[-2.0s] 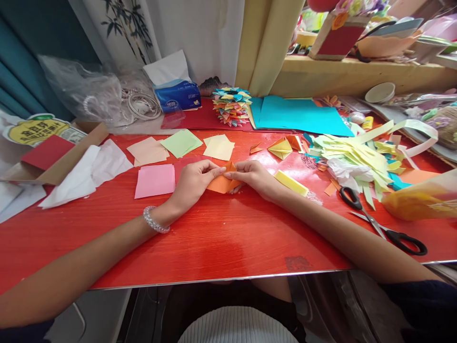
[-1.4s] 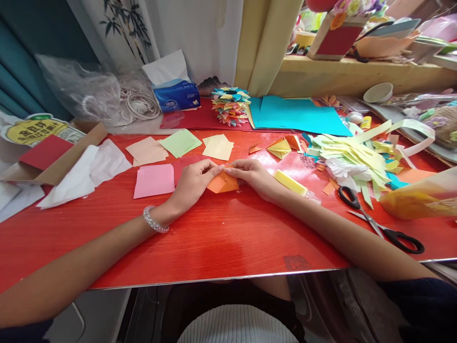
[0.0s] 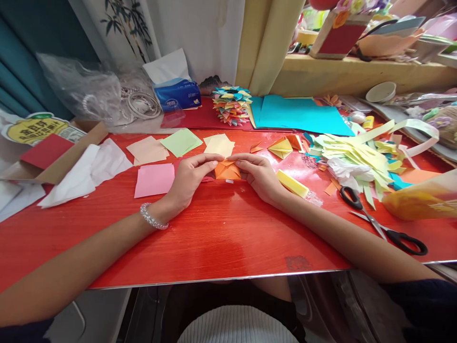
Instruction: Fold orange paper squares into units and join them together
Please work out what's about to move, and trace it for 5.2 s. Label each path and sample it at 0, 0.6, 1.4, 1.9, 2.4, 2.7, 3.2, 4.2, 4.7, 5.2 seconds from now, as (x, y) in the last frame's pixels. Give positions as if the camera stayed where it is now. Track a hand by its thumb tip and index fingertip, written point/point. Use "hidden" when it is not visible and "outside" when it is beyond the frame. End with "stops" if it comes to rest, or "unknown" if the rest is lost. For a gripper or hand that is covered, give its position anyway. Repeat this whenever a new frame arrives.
left hand: (219, 161)/(225, 158) (226, 169)/(226, 166) (223, 160)/(226, 168) (220, 165)/(229, 157) (222, 162)/(228, 160) (226, 170)/(228, 157) (222, 163)/(223, 160) (224, 168)/(224, 168) (222, 164)/(223, 159) (215, 163)/(222, 159)
right hand: (235, 163)/(229, 160) (230, 164)/(228, 169) (232, 163)/(229, 166) (226, 171)/(223, 178) (225, 168)/(229, 176) (227, 165)/(232, 175) (225, 167)/(229, 174) (227, 169)/(227, 168) (227, 169)/(224, 168) (236, 162)/(232, 161)

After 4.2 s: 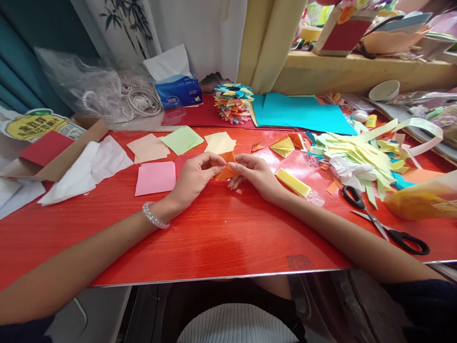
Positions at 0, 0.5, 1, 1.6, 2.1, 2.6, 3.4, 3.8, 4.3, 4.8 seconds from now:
left hand: (225, 166)/(225, 166) (224, 162)/(224, 157) (217, 161)/(224, 157) (228, 167)/(228, 167) (230, 169)/(228, 165) (228, 160)/(229, 158) (226, 165)/(226, 158) (224, 164)/(230, 161) (226, 164)/(230, 158) (222, 163)/(226, 164)
right hand: (229, 167)/(229, 166) (229, 168)/(226, 166) (238, 160)/(234, 159) (232, 162)/(230, 159) (233, 157)/(230, 164) (231, 161)/(232, 163) (230, 166)/(233, 168) (234, 164)/(234, 158) (234, 166)/(231, 162) (237, 164)/(232, 161)

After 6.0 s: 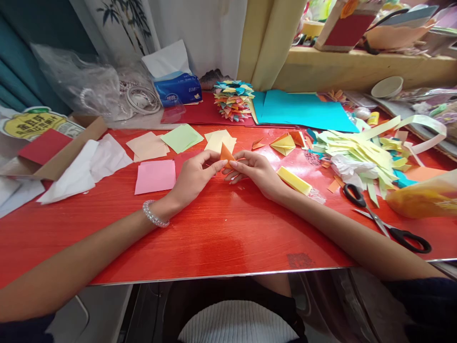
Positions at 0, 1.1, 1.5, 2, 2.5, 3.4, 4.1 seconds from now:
orange origami paper: (226, 155) (227, 167) (227, 167) (228, 170) (229, 171) (227, 168) (225, 165)
left hand: (226, 162)/(227, 159) (226, 166)/(235, 149) (226, 164)/(227, 158) (224, 160)/(228, 155) (227, 162)/(227, 168) (230, 173)/(227, 180) (226, 163)/(223, 174)
right hand: (231, 162)/(229, 164) (229, 165)/(232, 162) (230, 162)/(237, 160) (232, 160)/(237, 162) (231, 162)/(235, 164) (229, 161)/(233, 173) (229, 163)/(232, 180)

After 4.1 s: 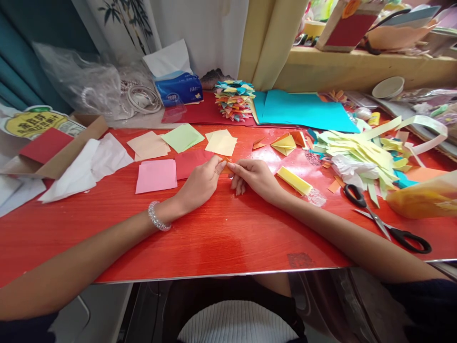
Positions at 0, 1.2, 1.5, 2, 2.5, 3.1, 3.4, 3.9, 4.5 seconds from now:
left hand: (227, 162)/(224, 174) (225, 165)/(225, 165) (225, 164)/(225, 162) (227, 164)/(228, 166) (226, 162)/(225, 169) (220, 160)/(221, 175) (222, 161)/(228, 152) stops
right hand: (230, 163)/(233, 180) (232, 162)/(231, 158) (230, 163)/(230, 168) (231, 165)/(230, 173) (227, 168)/(229, 178) (227, 165)/(235, 180) (232, 160)/(232, 164) (234, 160)/(231, 151) (233, 162)/(234, 156)

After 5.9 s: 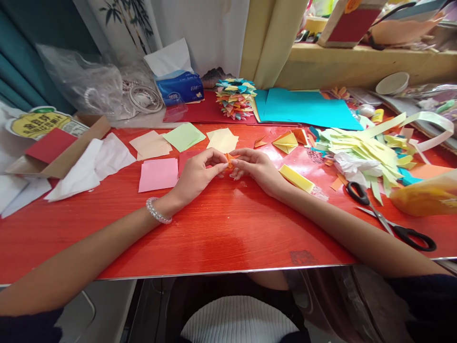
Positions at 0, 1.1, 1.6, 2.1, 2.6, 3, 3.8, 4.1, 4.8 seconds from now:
orange origami paper: (229, 161) (231, 161) (229, 161) (229, 169) (229, 169) (228, 171) (227, 168) (227, 167) (229, 161)
left hand: (230, 164)/(230, 163) (230, 163)/(230, 164) (228, 160)/(228, 166) (225, 158)/(224, 168) (230, 160)/(226, 169) (230, 157)/(226, 164) (229, 160)/(223, 161) (227, 161)/(221, 156) (223, 157)/(224, 152)
right hand: (231, 161)/(230, 157) (233, 162)/(230, 164) (230, 160)/(229, 164) (227, 168)/(227, 177) (226, 166)/(230, 178) (225, 168)/(231, 179) (226, 168)/(230, 176) (227, 167)/(229, 176) (229, 163)/(231, 171)

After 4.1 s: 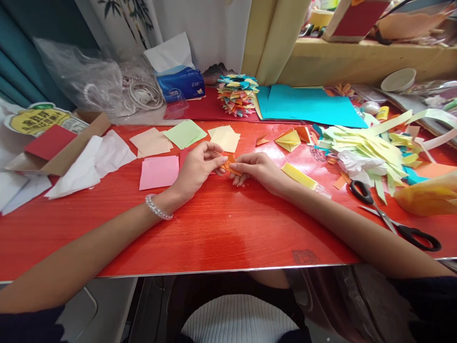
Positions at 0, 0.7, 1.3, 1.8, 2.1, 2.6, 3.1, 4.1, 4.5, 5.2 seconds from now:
orange origami paper: (228, 165) (230, 159) (231, 153) (233, 155) (233, 156) (233, 162) (234, 162) (231, 164) (231, 164) (231, 160)
left hand: (229, 159)/(223, 154) (225, 155)/(226, 149) (229, 158)/(229, 152) (230, 157)/(231, 153) (230, 158)/(231, 156) (233, 162)/(236, 162) (232, 164)/(235, 162) (232, 160)/(229, 164) (230, 160)/(228, 166) (231, 157)/(227, 157)
right hand: (228, 165)/(231, 174) (231, 160)/(233, 169) (239, 157)/(237, 150) (241, 156)/(238, 153) (240, 157)/(237, 155) (235, 159)/(231, 163) (236, 160)/(235, 165) (232, 159)/(235, 165) (231, 159)/(236, 167) (230, 163)/(233, 172)

